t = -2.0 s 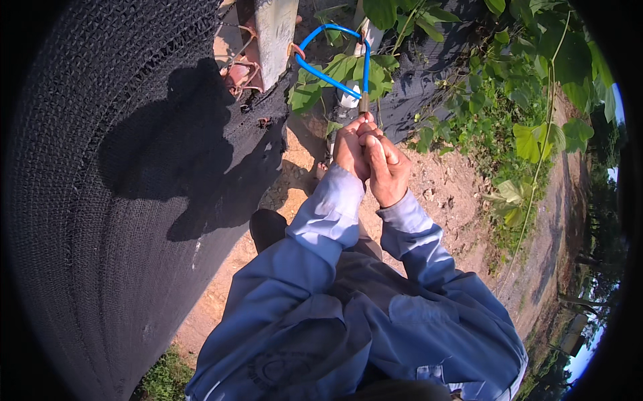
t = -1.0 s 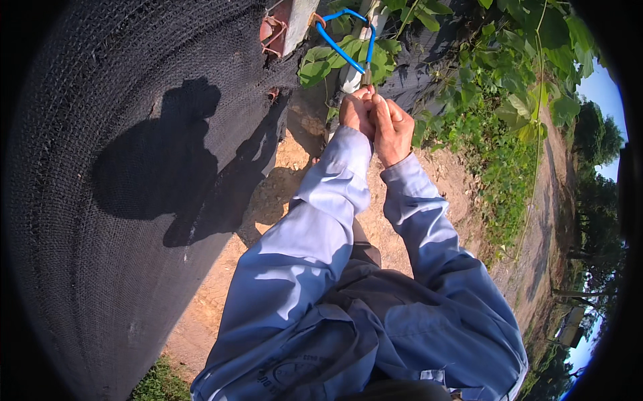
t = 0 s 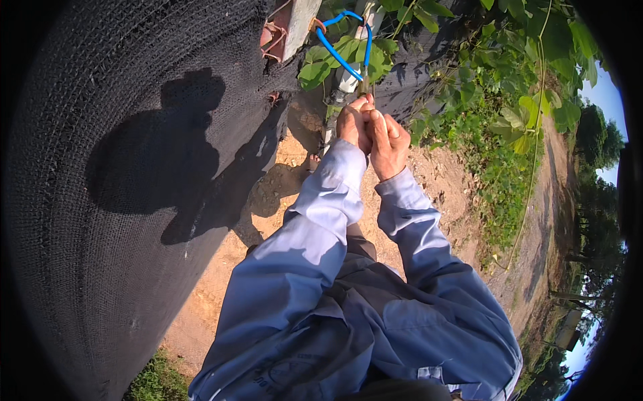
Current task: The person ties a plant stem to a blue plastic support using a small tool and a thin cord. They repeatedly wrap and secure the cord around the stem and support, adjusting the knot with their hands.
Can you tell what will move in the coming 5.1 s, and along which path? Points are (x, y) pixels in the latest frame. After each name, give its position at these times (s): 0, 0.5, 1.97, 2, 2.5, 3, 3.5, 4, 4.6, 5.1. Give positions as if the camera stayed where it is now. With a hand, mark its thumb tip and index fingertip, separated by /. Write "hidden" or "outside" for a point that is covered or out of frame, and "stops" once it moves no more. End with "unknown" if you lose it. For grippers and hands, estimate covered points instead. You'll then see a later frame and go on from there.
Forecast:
blue cable lock: (367, 60) (386, 49) (356, 61) (356, 62) (357, 59) (364, 57) (353, 58) (353, 57) (355, 59) (360, 57)
bunch of small keys: hidden (403, 92) (371, 89) (371, 88) (372, 88) (373, 87) (375, 85) (376, 84) (373, 109) (376, 104)
left hand: (364, 97)/(370, 100) (356, 85)/(383, 68) (356, 88)/(355, 90) (356, 88)/(355, 91) (359, 88)/(356, 90) (366, 88)/(363, 88) (356, 92)/(354, 92) stops
right hand: (374, 116)/(369, 131) (419, 116)/(405, 123) (372, 101)/(370, 107) (372, 101)/(369, 106) (372, 104)/(370, 104) (370, 104)/(367, 107) (370, 101)/(371, 99) (371, 98)/(373, 98) (368, 101)/(369, 105) (373, 98)/(370, 101)

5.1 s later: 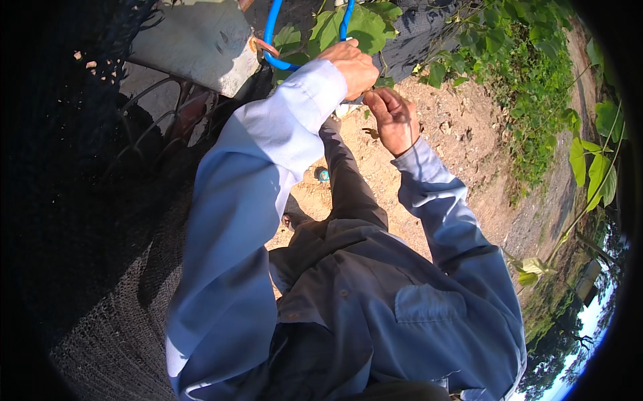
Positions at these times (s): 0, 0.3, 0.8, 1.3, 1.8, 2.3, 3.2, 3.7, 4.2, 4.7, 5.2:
blue cable lock: (344, 30) (357, 48) (356, 42) (354, 50) (358, 36) (349, 42) (347, 76) (379, 36) (376, 35) (369, 39) (370, 38)
bunch of small keys: (371, 122) (372, 143) (372, 119) (372, 96) stops
left hand: (347, 84)/(347, 83) (342, 100)/(337, 83) (336, 38)/(366, 66) (350, 89)/(344, 86) (274, 65)/(278, 59) (281, 63)/(287, 64) (284, 74)/(303, 70) (282, 73)/(301, 74) (364, 72)/(358, 58) (371, 17)/(365, 25) (371, 17)/(367, 23)
right hand: (369, 97)/(366, 98) (370, 104)/(365, 110) (366, 100)/(369, 101) (382, 67)/(356, 75) (358, 49)/(344, 56) outside (270, 9)/(284, 6) (395, 62)/(366, 63) (399, 58)/(374, 56) (383, 64)/(374, 66) (385, 64)/(378, 66)

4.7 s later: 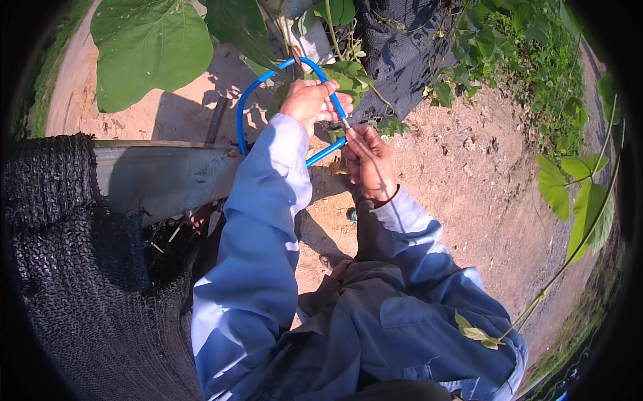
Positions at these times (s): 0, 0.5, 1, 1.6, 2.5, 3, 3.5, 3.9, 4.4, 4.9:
bunch of small keys: (342, 170) (342, 170) (342, 170) (342, 170) (356, 158) (364, 151) (358, 152) stops
left hand: (333, 81)/(334, 87) (334, 80)/(334, 85) (332, 76)/(334, 85) (325, 98)/(326, 108) (345, 98)/(339, 136) (359, 116)/(353, 132) (356, 129)/(344, 136) (357, 131)/(346, 137) (348, 129)/(344, 135) (345, 132)/(339, 135)
right hand: (351, 130)/(348, 130) (352, 131)/(349, 131) (352, 127)/(348, 127) (348, 133)/(344, 138) (358, 122)/(351, 133) (364, 156)/(369, 157) (363, 157)/(370, 160) (366, 162)/(369, 152) stops

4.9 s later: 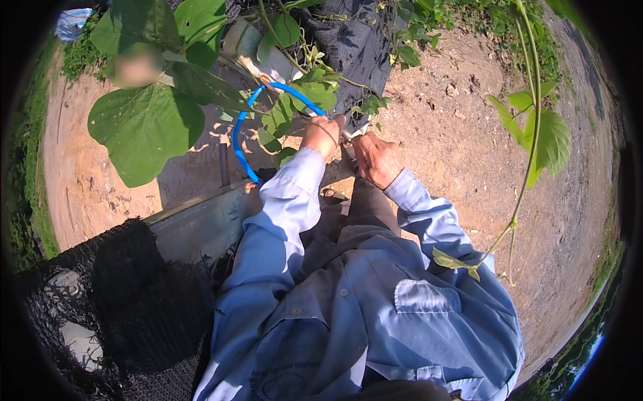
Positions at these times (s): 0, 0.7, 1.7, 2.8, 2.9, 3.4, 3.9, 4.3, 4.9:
bunch of small keys: (351, 143) (350, 142) (349, 143) (351, 143) (349, 143) (349, 143) (343, 169) (351, 141) (350, 141)
right hand: (359, 154)/(359, 144) (355, 148)/(361, 148) (353, 148)/(360, 147) (361, 149)/(359, 142) (357, 151)/(355, 143) (354, 146)/(358, 143) (358, 135)/(354, 150) (353, 145)/(354, 147) (351, 144)/(357, 151)

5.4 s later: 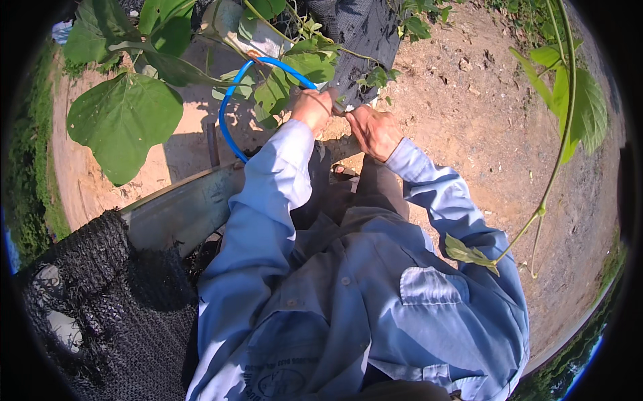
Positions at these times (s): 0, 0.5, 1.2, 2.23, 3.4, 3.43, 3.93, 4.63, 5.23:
blue cable lock: (307, 83) (310, 80) (309, 84) (313, 81) (295, 92) (296, 93) (310, 90) (311, 82) (311, 74)
bunch of small keys: (348, 114) (348, 113) (349, 124) (347, 119) hidden hidden (347, 128) (364, 136) (374, 106)
left hand: (332, 96)/(328, 108) (330, 104)/(330, 100) (326, 116)/(330, 102) (331, 107)/(324, 103) (324, 103)/(326, 117) (324, 103)/(326, 117) (332, 115)/(331, 112) (343, 94)/(339, 114) (335, 103)/(336, 96)
right hand: (349, 121)/(358, 120) (351, 121)/(359, 118) (352, 126)/(358, 123) (349, 128)/(354, 129) (336, 123)/(346, 141) (337, 122)/(347, 141) (358, 127)/(353, 139) (372, 138)/(366, 150) (351, 122)/(360, 117)

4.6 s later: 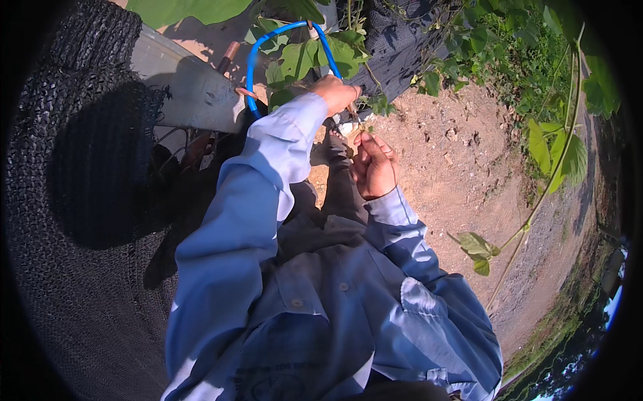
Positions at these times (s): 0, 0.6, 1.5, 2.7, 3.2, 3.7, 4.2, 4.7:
bunch of small keys: (361, 130) (380, 111) (355, 114) (345, 125) (342, 151) (342, 122) (344, 118) (347, 132)
left hand: (355, 92)/(341, 106) (341, 96)/(344, 93) (350, 99)/(347, 98) (355, 103)/(329, 109) (343, 122)/(345, 131) (339, 123)/(349, 131) (340, 122)/(345, 129) (344, 138)/(361, 146)
right hand: (367, 136)/(357, 143) (354, 115)/(363, 115) (356, 118)/(361, 120) (354, 124)/(342, 128) (341, 165)/(337, 167) (317, 95)/(320, 103) (309, 87)/(322, 99) (318, 87)/(320, 102)

